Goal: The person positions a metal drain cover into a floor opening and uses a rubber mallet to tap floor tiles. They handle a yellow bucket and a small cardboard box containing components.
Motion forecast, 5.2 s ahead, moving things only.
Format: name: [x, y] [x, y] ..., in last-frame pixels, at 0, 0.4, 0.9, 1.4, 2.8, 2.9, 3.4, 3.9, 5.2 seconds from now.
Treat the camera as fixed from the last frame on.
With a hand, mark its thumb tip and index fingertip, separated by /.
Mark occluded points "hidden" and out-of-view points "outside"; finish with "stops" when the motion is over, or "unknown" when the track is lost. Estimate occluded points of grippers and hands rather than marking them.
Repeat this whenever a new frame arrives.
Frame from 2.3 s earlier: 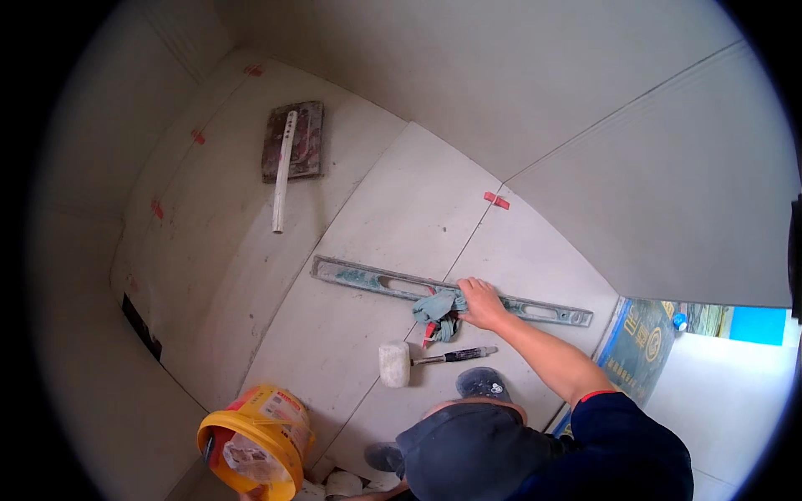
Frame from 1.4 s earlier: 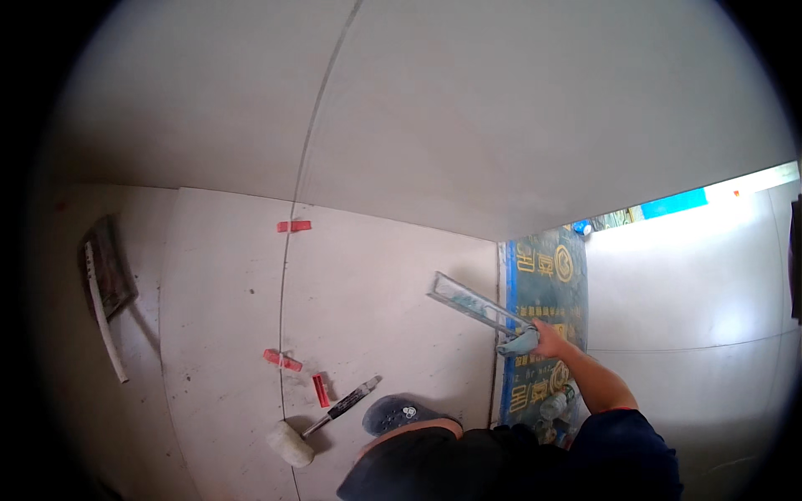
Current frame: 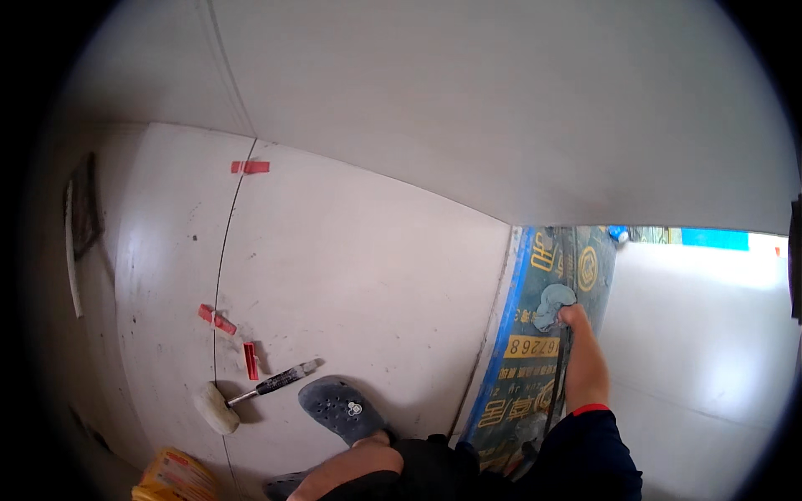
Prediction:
metal spirit level: [564, 338] [572, 319] hidden hidden hidden hidden hidden hidden hidden
grey-blue rag: [551, 306] [559, 282] [449, 375] [449, 375] [449, 375] hidden hidden hidden hidden
white rubber mallet: [231, 402] [231, 402] [231, 402] [222, 352] [267, 277] [247, 320] [239, 309] [259, 312] hidden
yellow plastic bucket: [175, 480] outside outside [197, 500] [205, 499] [204, 498] outside outside [188, 486]
right hand: [560, 316]/[564, 314] [567, 284]/[579, 282] [298, 396]/[289, 375] [270, 367]/[281, 352] [323, 286]/[346, 281] [304, 303]/[325, 292] [297, 277]/[319, 265] [322, 300]/[344, 289] unknown

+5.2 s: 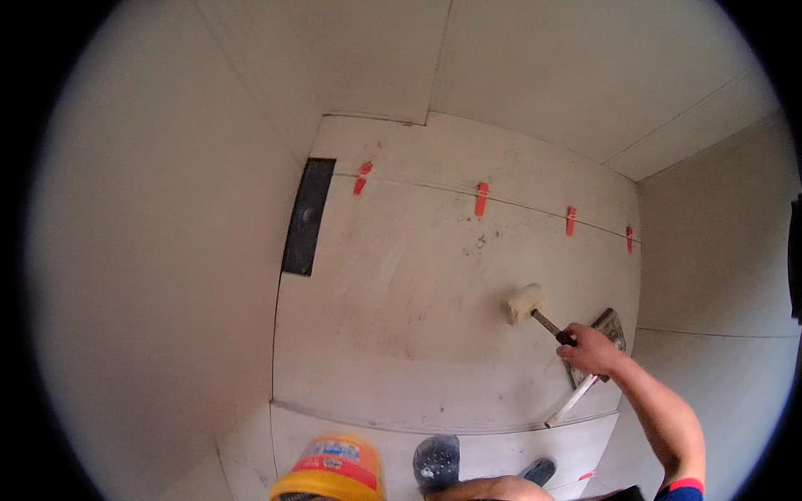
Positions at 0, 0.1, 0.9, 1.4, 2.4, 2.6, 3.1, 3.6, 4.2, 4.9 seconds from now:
white rubber mallet: [535, 313] [545, 285] [452, 216] [534, 243] [645, 251] [557, 250] [447, 237] [496, 240] [546, 217] [532, 219]
yellow plastic bucket: [331, 473] [337, 465] [325, 468] [339, 449] [352, 444] [342, 459] [336, 492] stops
red tile wedge: [481, 198] [481, 198] [481, 198] [481, 198] [481, 198] [481, 198] [481, 198] [468, 234] [462, 256] [462, 256]
right hand: [564, 352]/[572, 344] [572, 324]/[575, 326] [461, 246]/[458, 270] [548, 267]/[548, 285] [634, 274]/[632, 284] [580, 285]/[584, 290] [480, 268]/[484, 274] [501, 275]/[501, 286] [538, 237]/[539, 248] [531, 248]/[532, 260]

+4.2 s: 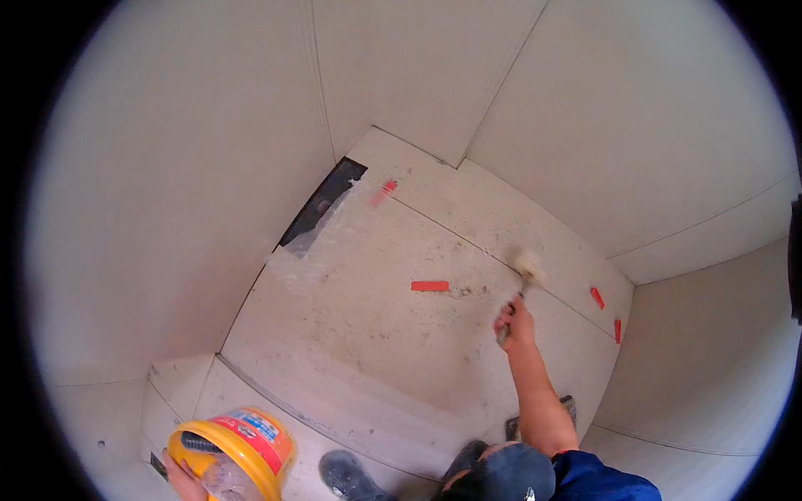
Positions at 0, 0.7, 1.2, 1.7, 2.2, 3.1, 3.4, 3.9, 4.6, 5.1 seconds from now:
white rubber mallet: [525, 279] [510, 276] [445, 231] [476, 264] [442, 267] [459, 299] [516, 348] [510, 356] stops
yellow plastic bucket: [233, 456] [232, 454] [228, 453] [228, 454] [233, 460] [240, 465] [234, 468] [210, 464] stops
red tile wedge: [430, 287] [430, 287] [430, 287] [430, 287] [430, 287] [448, 308] [466, 349] stops
red tile wedge: [383, 193] [383, 193] [383, 193] [383, 193] [383, 193] [383, 193] [383, 193] [338, 180] [400, 355] [400, 355]
clear plastic film: [313, 248] [313, 248] [313, 248] [313, 248] [313, 248] [313, 248] [313, 248] [313, 283] [315, 324] [254, 352]
left hand: [188, 464]/[171, 449] [179, 458]/[169, 446] [176, 455]/[159, 440] [178, 456]/[164, 442] [180, 462]/[169, 447] [185, 463]/[173, 449] [176, 463]/[171, 444] [335, 211]/[335, 192] [342, 281]/[322, 252] [158, 255]/[140, 153]
right hand: [514, 298]/[511, 308] [503, 305]/[500, 317] [430, 274]/[432, 280] [447, 279]/[438, 287] [433, 305]/[429, 320] [453, 335]/[455, 348] [537, 370]/[543, 371] [479, 248]/[498, 233] stops

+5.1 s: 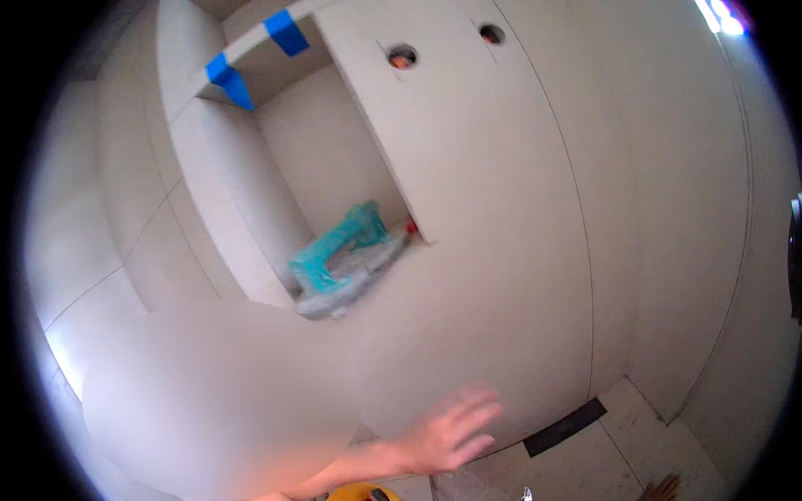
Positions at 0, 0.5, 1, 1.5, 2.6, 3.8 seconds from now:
teal tile vibrator tool: [348, 261] [348, 261] [360, 262] [369, 245] [356, 243] [356, 243]
small cardboard box: hidden hidden hidden hidden [304, 58] [61, 204]
left hand: [488, 442]/[501, 410] [233, 251]/[235, 243] [349, 325]/[340, 275] [379, 309]/[364, 258] outside [71, 189]/[86, 210]
right hand: [654, 490]/[670, 480] outside outside outside [281, 78]/[322, 47] unknown

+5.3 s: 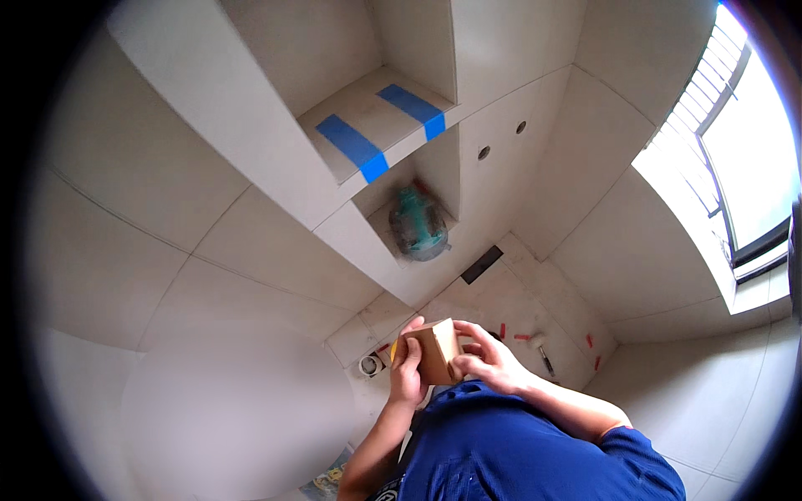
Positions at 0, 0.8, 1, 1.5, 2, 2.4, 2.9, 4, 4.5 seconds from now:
small cardboard box: [434, 352] [473, 320] [467, 323] [465, 331] [477, 335] [459, 346] [463, 347] [467, 331] [481, 315]
left hand: [407, 339]/[419, 320] [456, 299]/[450, 293] [448, 303]/[443, 300] [433, 317]/[443, 311] [460, 317]/[452, 312] [423, 332]/[443, 321] [412, 345]/[430, 327] [430, 323]/[440, 316] [488, 296]/[461, 284]
right hand: [458, 362]/[454, 324] [494, 315]/[476, 286] [481, 308]/[467, 286] [482, 316]/[460, 296] [494, 326]/[467, 304] [507, 310]/[482, 292] [502, 330]/[483, 321] [494, 332]/[480, 319] [489, 296]/[474, 298]

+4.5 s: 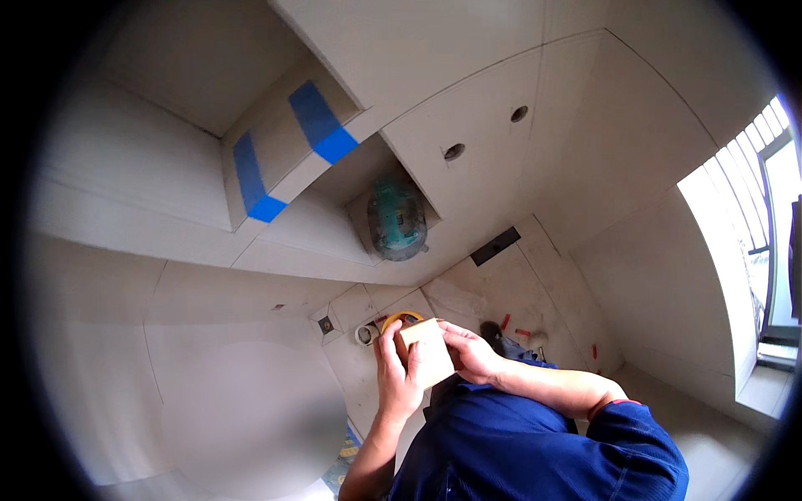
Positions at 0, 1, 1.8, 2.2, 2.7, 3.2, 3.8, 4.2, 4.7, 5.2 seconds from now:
small cardboard box: [425, 352] [467, 303] [486, 307] stops
brass drain core: hidden [506, 298] [487, 285] [499, 264] [497, 247] stops
round perforated metal drain cover: hidden hidden hidden [481, 285] [478, 285] [478, 285] [476, 280] [476, 276] [484, 264] [498, 243]
left hand: [420, 346]/[397, 323] [463, 292]/[463, 287] [485, 273]/[493, 276] [476, 276]/[483, 279] [473, 277]/[481, 280] [473, 277]/[481, 279] [470, 274]/[479, 276] [472, 272]/[478, 270] [470, 272]/[474, 272] [472, 277]/[476, 279]
right hand: [441, 332]/[425, 329] [501, 295]/[502, 293] [484, 289]/[484, 278] [495, 260]/[498, 261] [496, 252]/[500, 244] [496, 250]/[499, 245] [498, 248]/[500, 246] [488, 254]/[490, 252] [490, 266]/[491, 266] [501, 250]/[501, 246]

